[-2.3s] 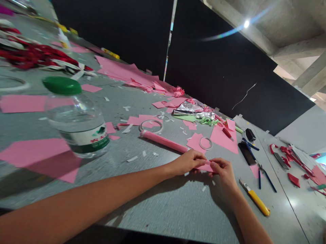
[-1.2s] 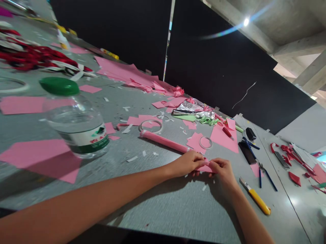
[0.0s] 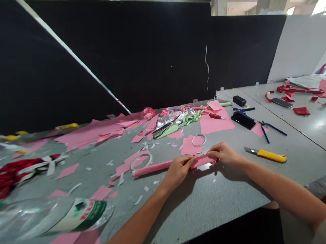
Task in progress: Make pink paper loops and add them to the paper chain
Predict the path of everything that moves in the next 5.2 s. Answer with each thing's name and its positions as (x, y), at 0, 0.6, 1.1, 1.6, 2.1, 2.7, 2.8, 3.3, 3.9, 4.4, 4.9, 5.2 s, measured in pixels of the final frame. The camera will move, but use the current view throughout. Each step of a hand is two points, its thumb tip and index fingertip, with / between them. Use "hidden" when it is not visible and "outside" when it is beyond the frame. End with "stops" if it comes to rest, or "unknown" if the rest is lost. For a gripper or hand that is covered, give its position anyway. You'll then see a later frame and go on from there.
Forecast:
folded pink paper strip: (203, 161) (204, 164) (204, 164) (206, 157) (202, 154) (208, 174) (207, 188) (205, 195) stops
left hand: (199, 158)/(198, 167) (201, 159)/(201, 168) (200, 158)/(203, 163) (199, 165)/(199, 161) (197, 158)/(199, 158) (198, 181)/(202, 183) (199, 199)/(204, 196) (191, 211)/(203, 201) (193, 212)/(203, 201) (199, 216)/(202, 202) (204, 218)/(203, 201) (203, 217)/(203, 202)
right hand: (208, 154)/(207, 160) (204, 158)/(205, 162) (207, 158)/(208, 162) (208, 150)/(210, 154) (207, 156)/(207, 152) (216, 173)/(211, 178) (219, 186)/(211, 191) (221, 193)/(209, 196) (220, 193)/(208, 193) (220, 203)/(208, 193) (222, 208)/(208, 191) (219, 207)/(209, 190)

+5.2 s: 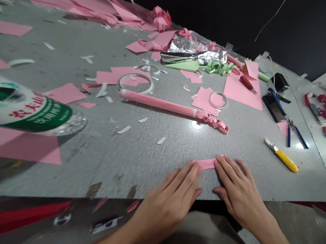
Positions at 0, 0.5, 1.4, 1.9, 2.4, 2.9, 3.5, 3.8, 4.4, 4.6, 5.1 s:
left hand: (199, 186)/(202, 170) (207, 189)/(209, 168) (209, 188)/(208, 166) (198, 186)/(205, 169) (199, 187)/(204, 168) (195, 188)/(197, 175) (210, 198)/(209, 169) (209, 197)/(207, 168) (210, 199)/(209, 169) (210, 200)/(209, 169) (199, 201)/(202, 173)
right hand: (218, 184)/(213, 163) (220, 178)/(213, 163) (218, 187)/(205, 165) (214, 185)/(206, 164) (214, 184)/(206, 165) (215, 184)/(206, 165) (215, 183)/(206, 164) (216, 184)/(208, 164) (219, 182)/(217, 160) (212, 185)/(206, 163) (221, 183)/(216, 163)

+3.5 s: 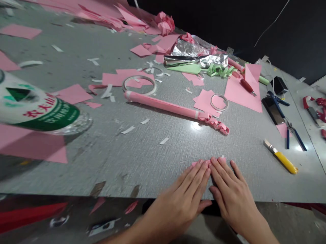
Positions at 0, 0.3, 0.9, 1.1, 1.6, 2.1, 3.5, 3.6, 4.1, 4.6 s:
folded pink paper strip: (209, 163) (208, 163) (212, 163) (209, 162) (209, 164) (212, 166) (217, 148) (220, 150) (209, 152) (209, 152)
small thin tape roll: (219, 102) (219, 102) (219, 102) (219, 102) (219, 102) (219, 102) (219, 102) (218, 104) (229, 118) (226, 129)
left hand: (211, 198)/(210, 170) (210, 197)/(208, 168) (211, 199)/(210, 169) (211, 200)/(210, 169) (201, 201)/(203, 173) (202, 164)/(206, 165) (210, 145)/(208, 148) (214, 158)/(219, 158) (227, 128)/(234, 122) (222, 126)/(223, 125)
right hand: (215, 184)/(207, 165) (216, 185)/(208, 164) (220, 182)/(218, 160) (213, 186)/(207, 163) (222, 184)/(217, 163) (217, 167)/(215, 168) (229, 113)/(222, 111) (225, 111)/(220, 113) (235, 117)/(235, 120) (230, 135)/(226, 137)

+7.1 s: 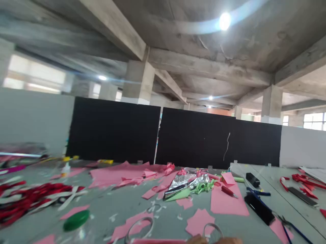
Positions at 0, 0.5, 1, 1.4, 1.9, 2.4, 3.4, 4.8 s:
small thin tape roll: hidden hidden (221, 235) (223, 235) (227, 221) (235, 220) stops

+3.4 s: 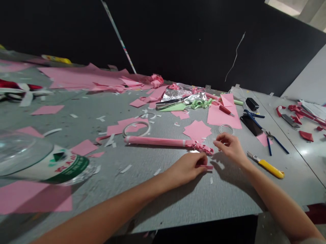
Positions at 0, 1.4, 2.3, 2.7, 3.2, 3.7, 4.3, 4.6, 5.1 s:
folded pink paper strip: (205, 169) (201, 158) (203, 156) (203, 153) (199, 177) stops
small thin tape roll: (226, 130) (226, 130) (226, 130) (226, 130) (225, 132) (206, 144) (204, 146) (205, 147) (206, 148)
left hand: (212, 166)/(204, 168) (211, 153)/(206, 160) (208, 153)/(206, 161) (208, 152)/(206, 158) (208, 164)/(198, 170) (204, 151)/(206, 150) (205, 153)/(208, 151) (206, 152)/(209, 149) (205, 149)/(204, 147)
right hand: (213, 142)/(215, 143) (207, 152)/(209, 156) (207, 152)/(207, 156) (211, 144)/(210, 150) (224, 137)/(222, 137) (212, 155)/(206, 155) (208, 155)/(205, 159) (210, 155)/(203, 157) (213, 151)/(207, 156)

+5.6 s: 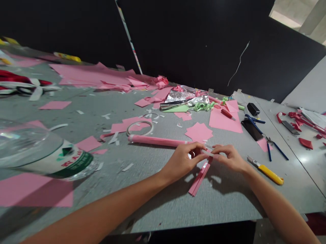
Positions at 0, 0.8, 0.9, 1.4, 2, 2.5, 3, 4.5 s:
small thin tape roll: (208, 152) (210, 153) (210, 154) (210, 155) (210, 154) (210, 154) (207, 150) (213, 145)
left hand: (209, 154)/(208, 152) (204, 149)/(200, 153) (204, 149)/(200, 153) (204, 150)/(201, 153) (204, 150)/(201, 153) (204, 150)/(201, 153) (200, 145)/(202, 140) (207, 156)/(209, 149)
right hand: (212, 156)/(208, 160) (215, 157)/(210, 162) (215, 157)/(210, 163) (216, 158)/(210, 163) (216, 159)/(209, 164) (215, 159)/(209, 166) (212, 156)/(206, 159) (208, 154)/(205, 154)

